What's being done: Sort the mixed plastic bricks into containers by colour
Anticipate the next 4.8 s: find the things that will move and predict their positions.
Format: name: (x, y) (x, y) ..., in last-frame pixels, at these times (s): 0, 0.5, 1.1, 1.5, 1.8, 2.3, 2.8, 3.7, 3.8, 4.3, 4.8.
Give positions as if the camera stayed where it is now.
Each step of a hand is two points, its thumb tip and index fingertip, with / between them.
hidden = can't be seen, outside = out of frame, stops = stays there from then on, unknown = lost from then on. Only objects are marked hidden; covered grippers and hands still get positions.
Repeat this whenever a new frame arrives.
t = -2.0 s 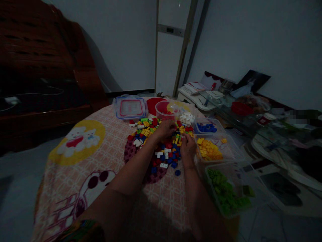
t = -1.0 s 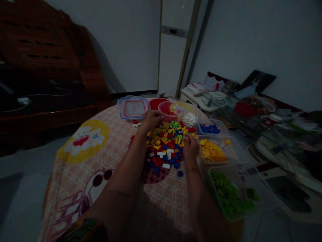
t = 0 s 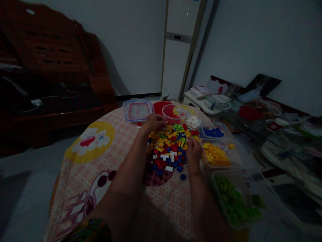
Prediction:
left hand: (170, 124)/(166, 124) (171, 119)/(169, 117) (161, 114)/(161, 112) (161, 127)/(162, 125) (161, 129)/(163, 126) (157, 118)/(157, 119) (158, 131)/(160, 129) (168, 116)/(166, 113) (165, 117)/(164, 115) (158, 131)/(160, 131) (159, 132)/(162, 130)

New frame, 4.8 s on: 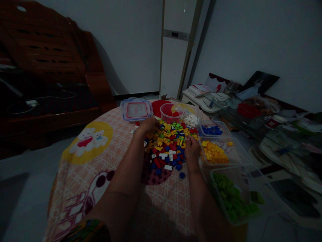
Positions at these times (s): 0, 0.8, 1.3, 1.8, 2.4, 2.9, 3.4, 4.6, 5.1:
left hand: (157, 131)/(160, 129) (169, 116)/(168, 113) (169, 123)/(169, 123) (169, 137)/(172, 137) (168, 139)/(171, 137) (174, 139)/(174, 137) (175, 128)/(174, 129) (168, 140)/(172, 139) (172, 133)/(173, 133)

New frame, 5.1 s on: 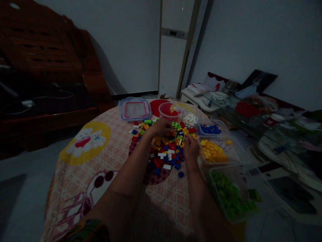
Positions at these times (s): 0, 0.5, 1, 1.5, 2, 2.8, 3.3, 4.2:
left hand: (171, 132)/(171, 133) (168, 114)/(165, 111) (175, 133)/(176, 133) (172, 146)/(177, 146) (175, 133)/(179, 133) (167, 115)/(165, 112) (174, 144)/(178, 143) (173, 137)/(173, 138)

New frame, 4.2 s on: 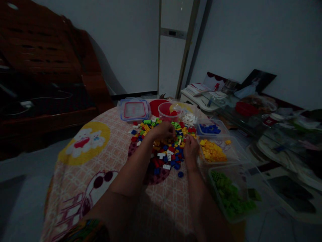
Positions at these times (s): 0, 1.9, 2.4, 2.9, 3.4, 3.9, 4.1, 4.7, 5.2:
left hand: (172, 137)/(172, 137) (141, 136)/(139, 131) (142, 130)/(145, 130) (139, 132)/(141, 127) (140, 132)/(142, 128) (139, 131)/(141, 128) (140, 133)/(142, 131) (150, 132)/(147, 129) (149, 128)/(148, 127)
right hand: (188, 138)/(184, 135) (178, 137)/(175, 137) (165, 150)/(168, 152) (161, 145)/(162, 144) (171, 133)/(170, 131) (172, 121)/(171, 118) (164, 127)/(162, 127) (159, 132)/(155, 131) (159, 133)/(158, 129)

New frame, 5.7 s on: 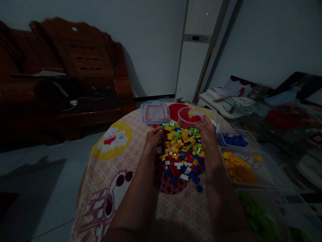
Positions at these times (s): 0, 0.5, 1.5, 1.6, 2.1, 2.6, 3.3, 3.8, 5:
left hand: (164, 130)/(164, 129) (164, 128)/(165, 127) (162, 129)/(162, 127) (160, 129)/(160, 126) (153, 131)/(152, 129) (153, 132)/(153, 129) stops
right hand: (196, 123)/(203, 113) (193, 127)/(191, 124) (195, 124)/(197, 117) (194, 126)/(192, 121) (165, 148)/(162, 147) (167, 148)/(165, 144) (182, 128)/(186, 126) unknown

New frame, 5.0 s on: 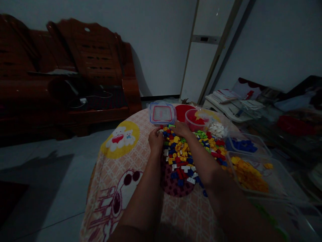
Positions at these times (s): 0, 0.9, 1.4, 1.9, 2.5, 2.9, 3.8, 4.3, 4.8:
right hand: (171, 127)/(173, 127) (193, 137)/(194, 140) (192, 137)/(193, 141) (199, 136)/(200, 138) (189, 133)/(188, 137) (185, 132)/(186, 134) (199, 130)/(197, 129) (207, 138)/(204, 138) (197, 140)/(198, 142)

